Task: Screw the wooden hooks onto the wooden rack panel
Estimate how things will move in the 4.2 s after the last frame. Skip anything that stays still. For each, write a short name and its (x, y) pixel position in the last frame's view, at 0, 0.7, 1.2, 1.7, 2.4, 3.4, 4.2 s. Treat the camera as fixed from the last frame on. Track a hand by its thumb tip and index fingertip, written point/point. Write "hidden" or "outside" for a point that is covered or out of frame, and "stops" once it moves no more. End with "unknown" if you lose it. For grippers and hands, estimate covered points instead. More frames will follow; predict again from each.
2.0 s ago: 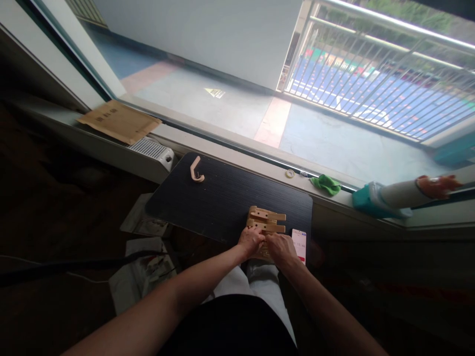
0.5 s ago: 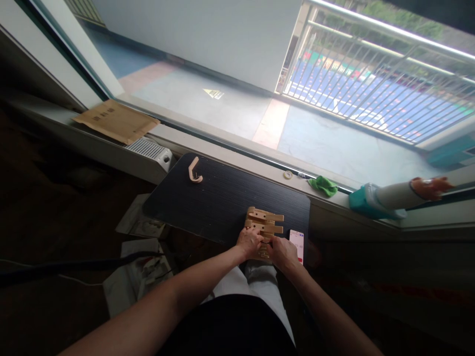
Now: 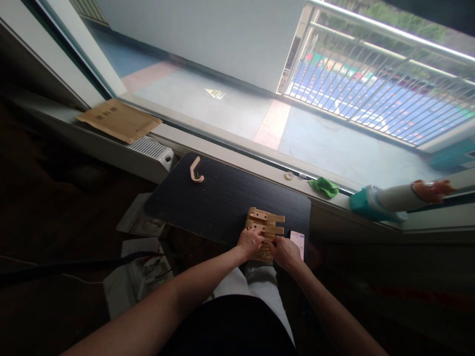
left hand: (262, 244)/(262, 244) (262, 243)/(262, 244) (262, 243)/(263, 244) (263, 243)/(263, 244) (261, 243)/(262, 243) (255, 248)/(260, 241) (244, 242)/(245, 239)

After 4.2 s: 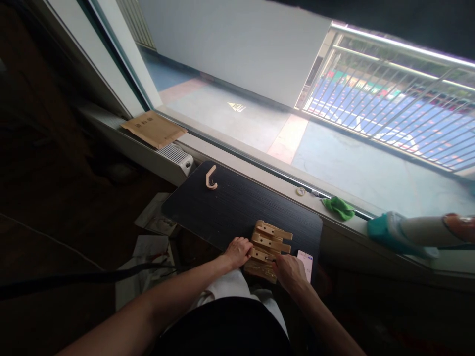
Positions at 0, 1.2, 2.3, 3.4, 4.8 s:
left hand: (249, 254)/(250, 251) (267, 259)/(267, 260) stops

